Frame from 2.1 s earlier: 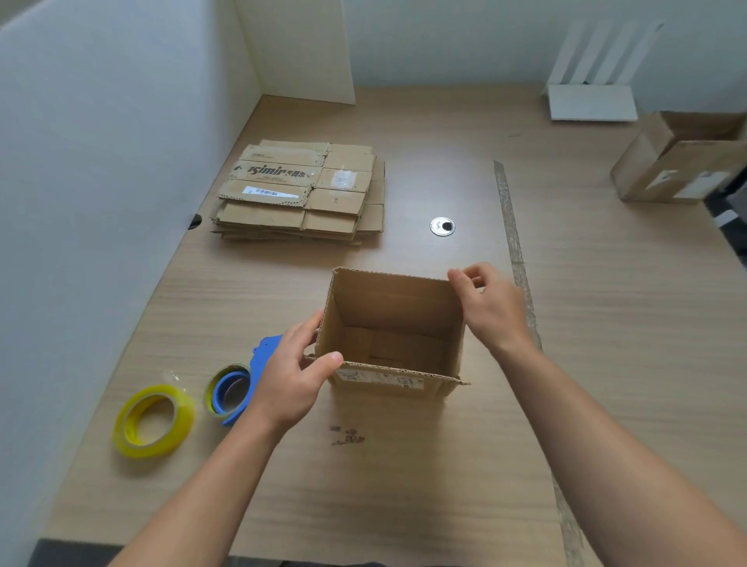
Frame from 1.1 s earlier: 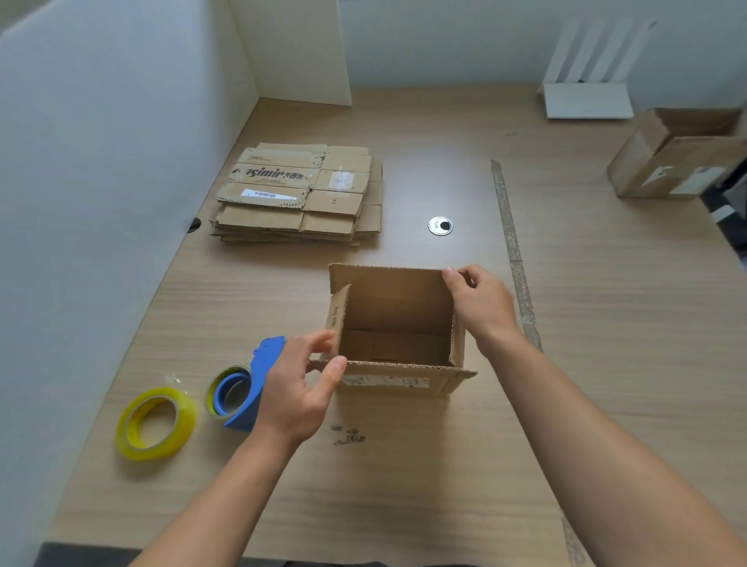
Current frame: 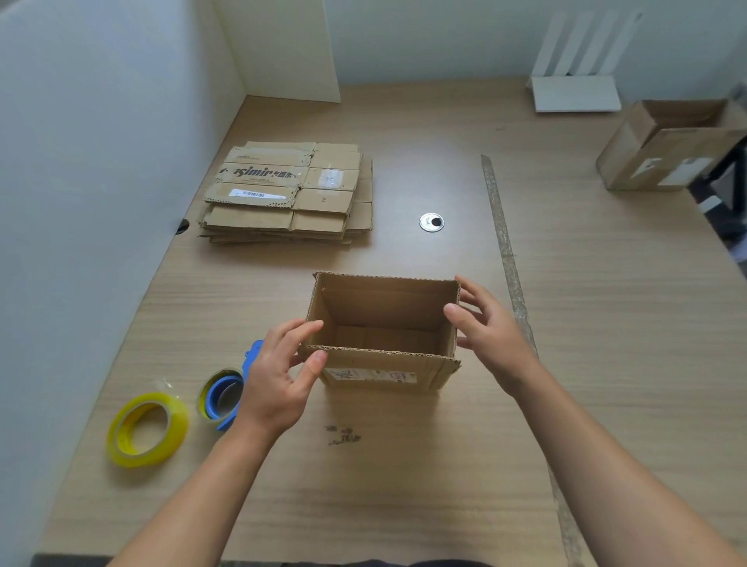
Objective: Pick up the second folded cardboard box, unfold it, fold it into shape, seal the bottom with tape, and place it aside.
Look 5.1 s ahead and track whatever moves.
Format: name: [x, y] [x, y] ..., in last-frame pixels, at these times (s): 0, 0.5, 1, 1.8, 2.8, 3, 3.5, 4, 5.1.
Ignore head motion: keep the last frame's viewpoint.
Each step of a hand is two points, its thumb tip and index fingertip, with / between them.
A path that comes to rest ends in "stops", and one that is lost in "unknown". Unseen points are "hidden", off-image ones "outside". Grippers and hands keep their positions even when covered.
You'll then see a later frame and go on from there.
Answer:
cardboard box with 7786 label: [383, 332] [379, 333] [385, 327] [443, 311] [596, 161] [581, 143] [567, 128] stops
left hand: [320, 353]/[320, 322] [330, 372]/[310, 341] [339, 349]/[331, 333] [347, 338]/[339, 301] [511, 193]/[510, 175] [509, 177]/[507, 161] [513, 180]/[509, 164] [515, 178]/[508, 162] [473, 177]/[466, 152]
right hand: [446, 303]/[454, 273] [470, 362]/[469, 337] [430, 363]/[447, 325] [479, 356]/[520, 332] [623, 191]/[661, 171] [607, 172]/[638, 153] [590, 156]/[617, 140] [580, 162]/[601, 148] [539, 163]/[544, 158]

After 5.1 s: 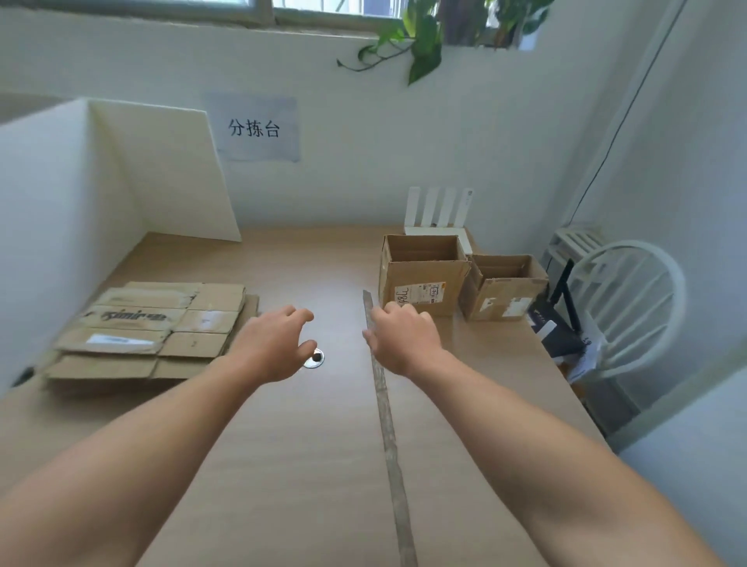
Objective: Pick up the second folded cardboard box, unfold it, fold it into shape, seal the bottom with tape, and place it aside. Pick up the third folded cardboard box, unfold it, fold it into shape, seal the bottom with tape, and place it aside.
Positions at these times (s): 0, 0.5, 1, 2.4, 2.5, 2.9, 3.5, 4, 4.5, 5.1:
Kimir printed cardboard box: [152, 321] [152, 321] [152, 321] [172, 330] [173, 336] [188, 386] [248, 502] [236, 543] [222, 540] [220, 549]
left hand: [313, 336]/[311, 311] [65, 440]/[72, 401] outside [93, 340]/[75, 326] [87, 339]/[70, 329] [74, 391]/[70, 365] [119, 533]/[109, 506] outside/[104, 566] outside/[114, 563] [147, 563]/[93, 477]
right hand: [367, 324]/[375, 317] [155, 413]/[180, 398] [99, 400]/[124, 384] [203, 330]/[235, 316] [212, 330]/[243, 322] [253, 392]/[254, 379] [359, 508]/[342, 493] [324, 512]/[334, 488] [276, 490]/[308, 477] [270, 528]/[265, 507]

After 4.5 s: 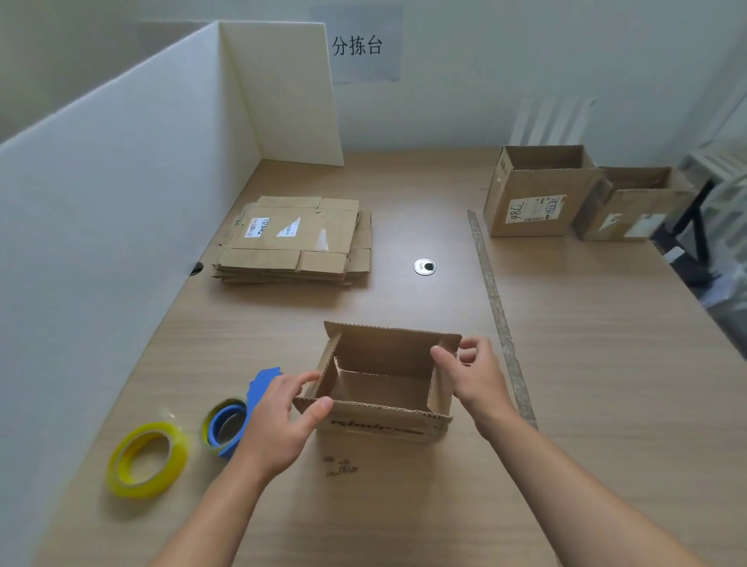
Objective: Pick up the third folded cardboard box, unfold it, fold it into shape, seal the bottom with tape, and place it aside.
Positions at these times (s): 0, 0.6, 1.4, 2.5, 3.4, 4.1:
Kimir printed cardboard box: [383, 383] [377, 390] [390, 415] [380, 431] stops
left hand: [326, 399]/[323, 375] [338, 384]/[296, 319] [353, 413]/[341, 370] [345, 430]/[332, 390] [337, 429]/[328, 398] [337, 427]/[328, 397]
right hand: [435, 344]/[456, 342] [427, 375]/[421, 360] [443, 385]/[450, 363] [426, 408]/[435, 379] [432, 395]/[441, 370] [391, 434]/[396, 394]

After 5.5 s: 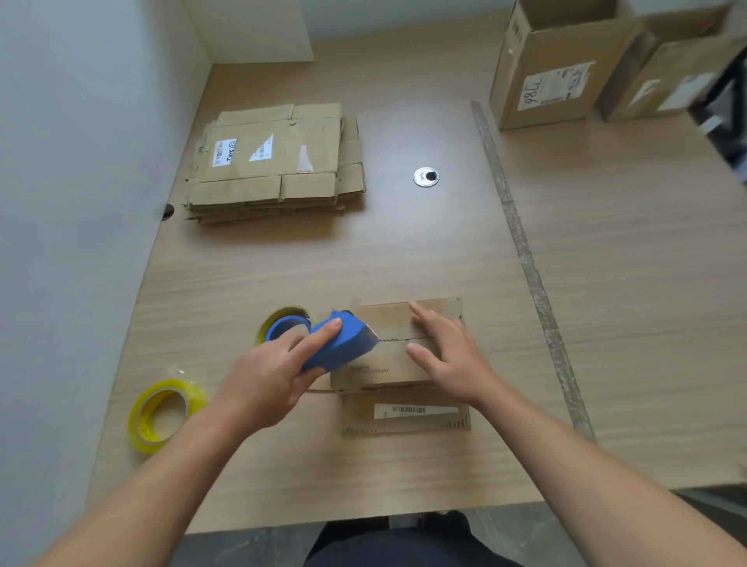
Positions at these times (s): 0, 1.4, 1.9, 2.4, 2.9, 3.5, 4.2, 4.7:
Kimir printed cardboard box: [399, 362] [398, 367] [397, 367] [399, 367] [402, 369] [407, 371] [410, 373] [410, 363]
blue tape dispenser: [321, 339] [391, 344] [402, 337] [404, 336] [403, 339] [386, 340] [413, 337] [396, 345]
left hand: [319, 369]/[334, 319] [402, 337]/[427, 311] [413, 330]/[436, 313] [416, 329]/[438, 311] [418, 334]/[437, 310] [400, 333]/[422, 320] [400, 343]/[437, 308] [374, 364]/[419, 335]
right hand: [408, 343]/[410, 301] [461, 322]/[450, 327] [474, 336]/[467, 347] [464, 331]/[459, 343] [456, 384]/[459, 294] [447, 375]/[446, 307] [455, 324]/[447, 289] [438, 321]/[437, 322]

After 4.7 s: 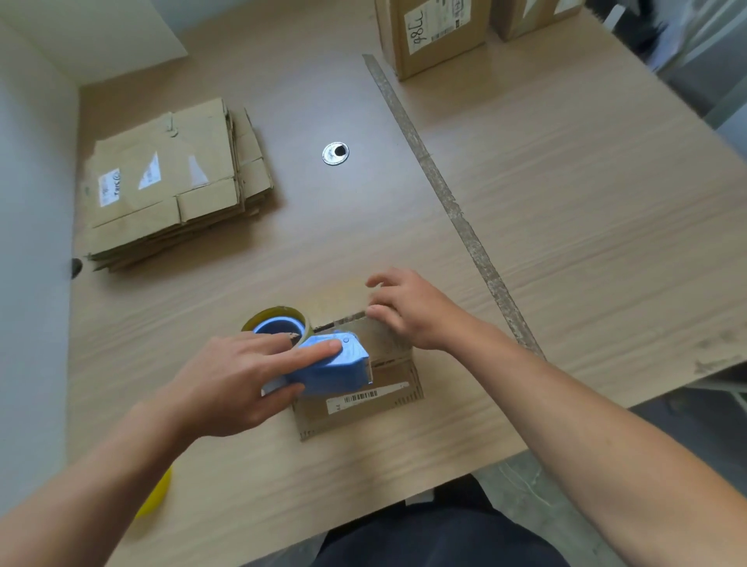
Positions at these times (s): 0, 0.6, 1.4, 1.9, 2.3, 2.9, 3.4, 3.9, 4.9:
Kimir printed cardboard box: [353, 360] [344, 363] [340, 369] [338, 371] [337, 368] [319, 359] [307, 320] [319, 327] [302, 351]
blue tape dispenser: [313, 357] [305, 353] [314, 336] [308, 341] [303, 340] [167, 321] [164, 351] [180, 347] [185, 358]
left hand: [297, 382]/[336, 338] [296, 371]/[337, 326] [324, 326]/[351, 289] [310, 335]/[339, 295] [292, 345]/[320, 294] [153, 333]/[149, 266] [150, 361]/[135, 297] [168, 355]/[158, 294] [174, 364]/[171, 304]
right hand: [369, 310]/[372, 309] [366, 308]/[366, 312] [393, 296]/[395, 306] [381, 324]/[389, 291] [370, 335]/[368, 278] [351, 342]/[333, 317] [333, 340]/[346, 302] [392, 361]/[326, 301] [330, 354]/[291, 312]

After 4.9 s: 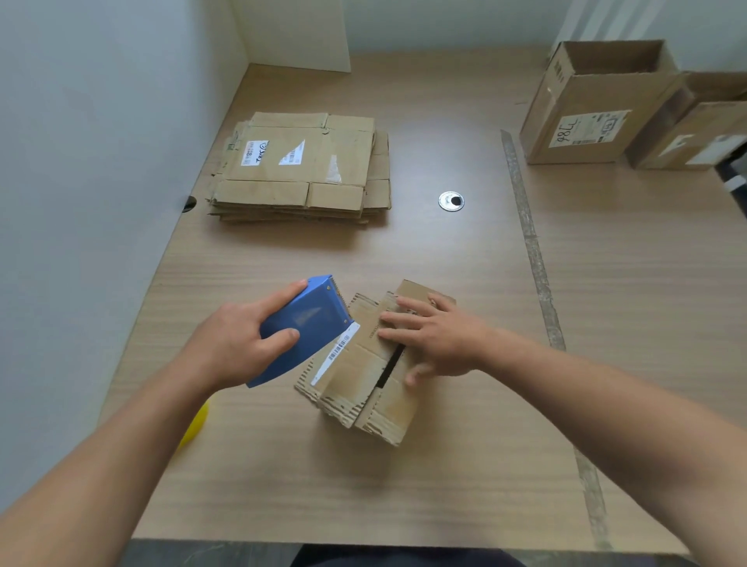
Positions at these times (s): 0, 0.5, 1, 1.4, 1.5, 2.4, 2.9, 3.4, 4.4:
Kimir printed cardboard box: [376, 362] [387, 354] [383, 356] [387, 356] [388, 358] [391, 365] [392, 366] [392, 362] [388, 362]
blue tape dispenser: [300, 327] [317, 341] [299, 337] [329, 332] [339, 334] [393, 346] [406, 357] [385, 356] [394, 351]
left hand: [293, 329]/[306, 277] [307, 342]/[327, 293] [291, 334]/[302, 290] [315, 332]/[333, 286] [326, 335]/[345, 289] [378, 350]/[411, 309] [398, 356]/[422, 323] [390, 347]/[419, 329] [405, 342]/[427, 334]
right hand: [402, 377]/[378, 324] [379, 356]/[403, 328] [413, 369]/[419, 332] [419, 367]/[430, 326] [420, 368]/[440, 327] [430, 361]/[435, 332] [430, 359]/[437, 324] [427, 351]/[432, 327] [445, 348]/[441, 330]

